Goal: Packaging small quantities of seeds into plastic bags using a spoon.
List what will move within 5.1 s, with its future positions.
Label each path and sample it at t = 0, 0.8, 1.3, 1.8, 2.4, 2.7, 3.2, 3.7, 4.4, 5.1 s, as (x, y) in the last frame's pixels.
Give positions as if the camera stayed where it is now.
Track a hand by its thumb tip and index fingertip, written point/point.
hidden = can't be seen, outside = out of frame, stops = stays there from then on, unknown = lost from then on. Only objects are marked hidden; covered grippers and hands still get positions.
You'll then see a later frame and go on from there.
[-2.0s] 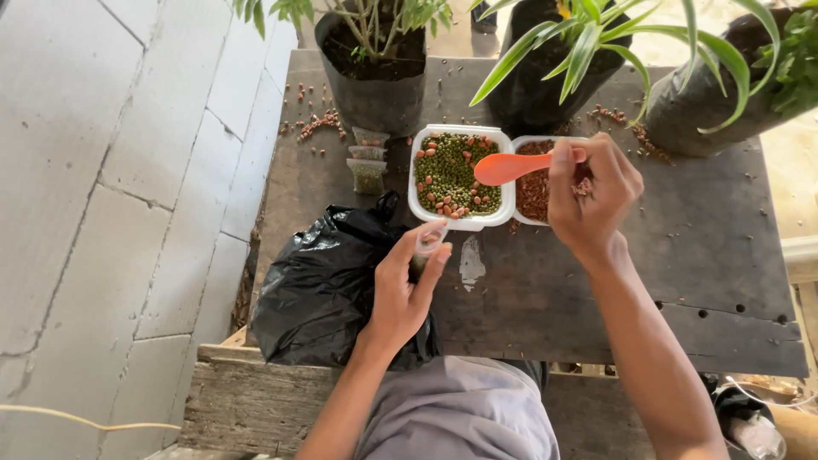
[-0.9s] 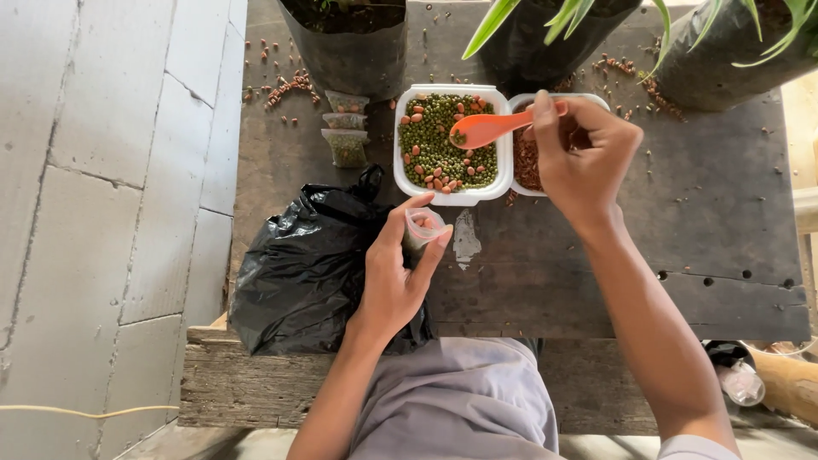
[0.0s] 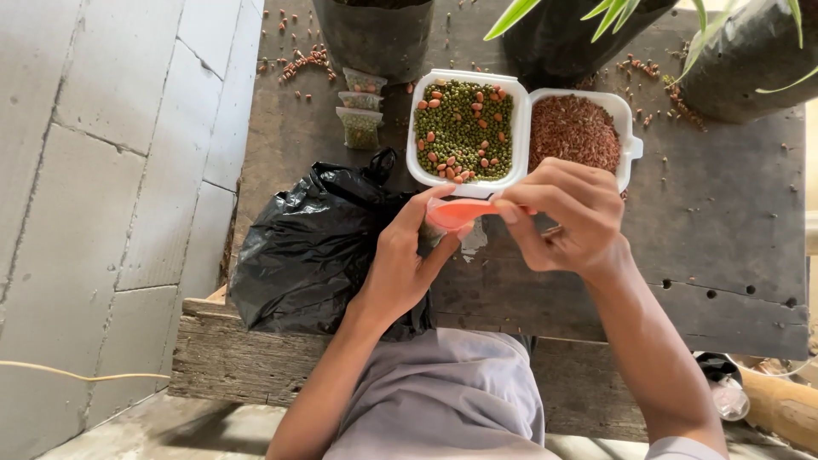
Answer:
orange plastic spoon: (470, 210) (502, 124) stops
small clear zip bag of seeds: (444, 225) (433, 211) (455, 244) (460, 286) (449, 293) (447, 290) (457, 264) (460, 250) (463, 248) (460, 269)
left hand: (467, 227)/(454, 180) (446, 228)/(440, 182) (476, 267)/(460, 183) (444, 323)/(456, 223) (430, 274)/(465, 238) (425, 267)/(464, 234) (441, 242)/(478, 239) (456, 242)/(470, 233) (458, 255)/(461, 234) (460, 262)/(461, 256)
right hand: (499, 193)/(498, 205) (553, 111)/(553, 115) (469, 251)/(464, 218) (473, 283)/(473, 279) (462, 288)/(460, 277) (462, 295)/(463, 290) (480, 235)/(473, 252) (478, 231)/(473, 238) (468, 251)/(465, 241) (474, 258)/(469, 245)

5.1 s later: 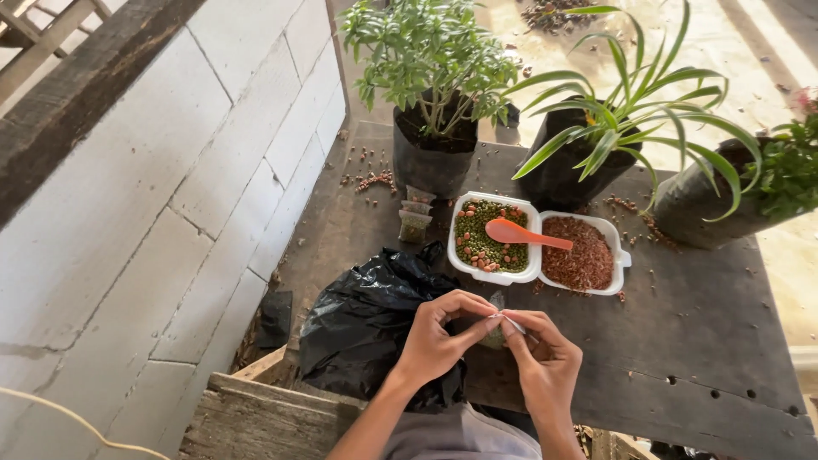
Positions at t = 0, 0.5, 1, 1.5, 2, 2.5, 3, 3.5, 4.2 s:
small clear zip bag of seeds: (495, 331) (489, 328) (494, 321) (491, 320) (506, 281) (512, 280) (509, 277) (518, 287) (505, 325)
left hand: (496, 322)/(497, 317) (488, 318)/(489, 314) (485, 307)/(484, 297) (486, 305)/(483, 295) (500, 258)/(498, 258) (499, 257)/(498, 258) (499, 259)/(496, 261) (511, 266)/(509, 265) (496, 327)/(504, 318)
right hand: (505, 325)/(500, 315) (496, 323)/(487, 318) (517, 307)/(496, 315) (501, 321)/(497, 311) (513, 266)/(514, 271) (513, 261)/(513, 266) (511, 257)/(507, 265) (527, 257)/(521, 274) (491, 333)/(500, 324)

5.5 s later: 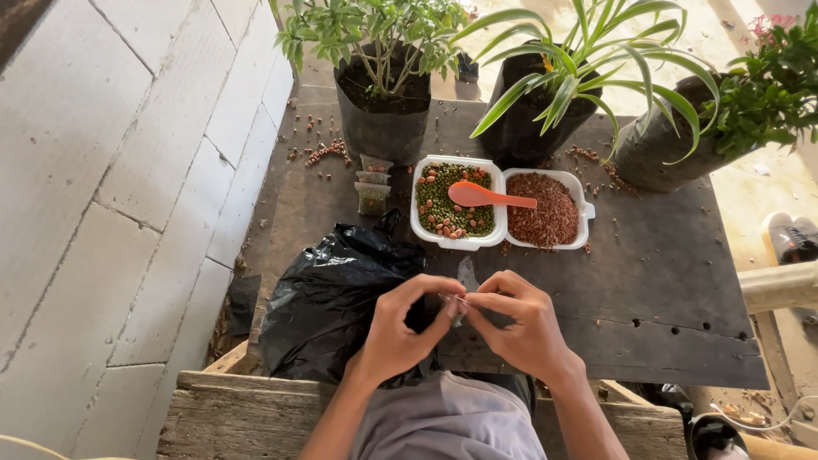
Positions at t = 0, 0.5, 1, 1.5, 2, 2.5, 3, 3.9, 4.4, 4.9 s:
small clear zip bag of seeds: (456, 308) (463, 310) (466, 312) (465, 312) (465, 324) (467, 315) (470, 274) (482, 216) (480, 220) (480, 223)
left hand: (454, 303)/(464, 293) (453, 300)/(459, 294) (453, 300)/(460, 298) (453, 304)/(457, 301) (457, 315)/(457, 312) (462, 313)/(466, 309) (466, 272)/(468, 262) (481, 207)/(483, 201) stops
right hand: (461, 307)/(459, 299) outside outside/(332, 420) (428, 439)/(411, 401) (475, 324)/(471, 319) (479, 308)/(468, 306) (470, 264)/(472, 263) (491, 204)/(487, 199) (485, 214)/(489, 206) (485, 214)/(489, 207)

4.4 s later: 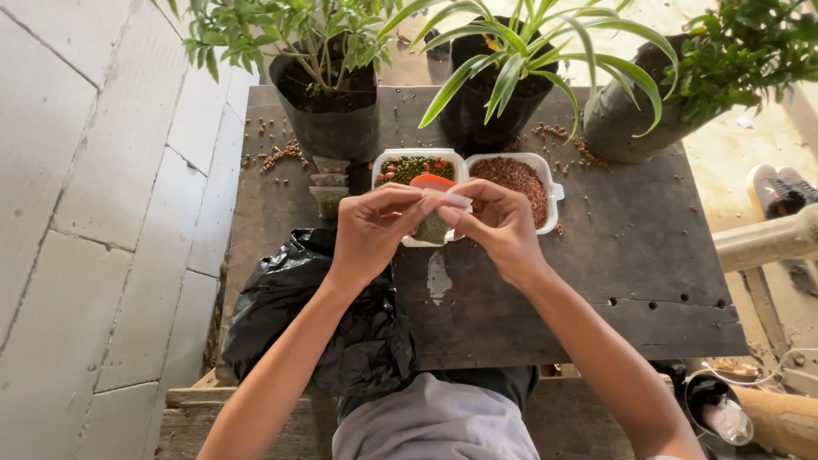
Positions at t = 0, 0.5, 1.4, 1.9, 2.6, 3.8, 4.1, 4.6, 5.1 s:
small clear zip bag of seeds: (437, 218) (438, 222) (437, 216) (439, 206) (440, 212) (438, 218) (442, 214) (444, 225) (436, 245)
left hand: (432, 204)/(431, 196) (433, 208)/(432, 199) (428, 207)/(429, 195) (443, 210)/(441, 193) (434, 206)/(440, 201) (432, 207)/(435, 203) (431, 210)/(432, 203) (434, 215)/(438, 210) (428, 232)/(431, 230)
right hand: (442, 212)/(447, 203) (443, 211)/(447, 203) (444, 202)/(444, 200) (446, 201)/(447, 200) (445, 201)/(458, 172) (449, 202)/(455, 206) (460, 196)/(465, 202) (443, 217)/(447, 217) (449, 231)/(452, 233)

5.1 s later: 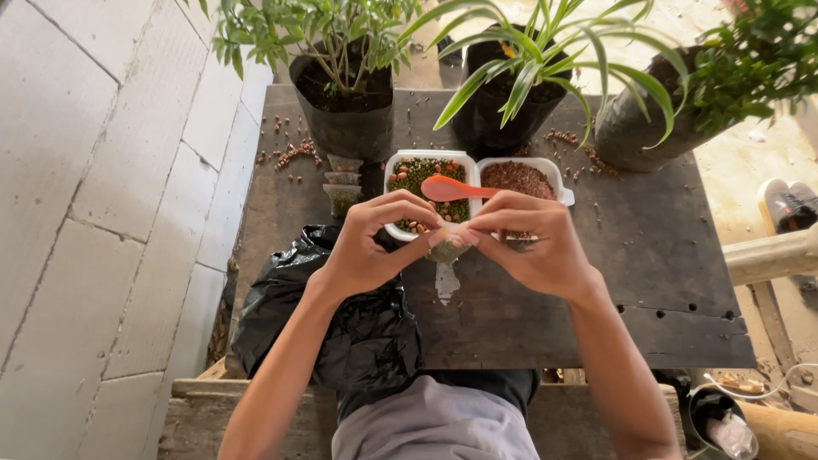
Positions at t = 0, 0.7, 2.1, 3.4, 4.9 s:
small clear zip bag of seeds: (449, 244) (451, 302) (463, 309) (406, 230) (341, 215)
left hand: (441, 231)/(444, 229) (439, 307)/(433, 261) (454, 307)/(457, 290) (385, 247)/(395, 227) (325, 249)/(320, 235)
right hand: (462, 231)/(464, 233) (467, 303)/(459, 304) (463, 302)/(465, 298) (400, 244)/(403, 228) (333, 212)/(336, 189)

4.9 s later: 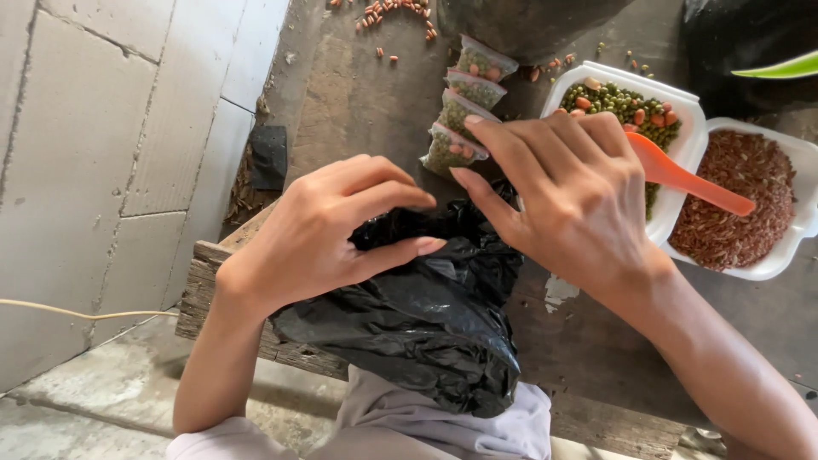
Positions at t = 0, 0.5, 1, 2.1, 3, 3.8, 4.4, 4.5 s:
black plastic bag: (415, 307) (385, 265) (392, 277) (393, 287) (423, 314) stops
left hand: (437, 242)/(431, 208) (471, 380)/(485, 351) (467, 373)/(466, 386) (410, 399)/(449, 450) (695, 275)/(716, 265) (694, 299)/(717, 289) (703, 292)/(721, 293) (697, 288)/(717, 294)
right hand: (454, 162)/(475, 128) (577, 248)/(570, 246) (543, 327)/(518, 322) (476, 381)/(471, 368) (703, 293)/(723, 255) (768, 277)/(691, 311) (718, 294)/(693, 299) (709, 296)/(684, 295)

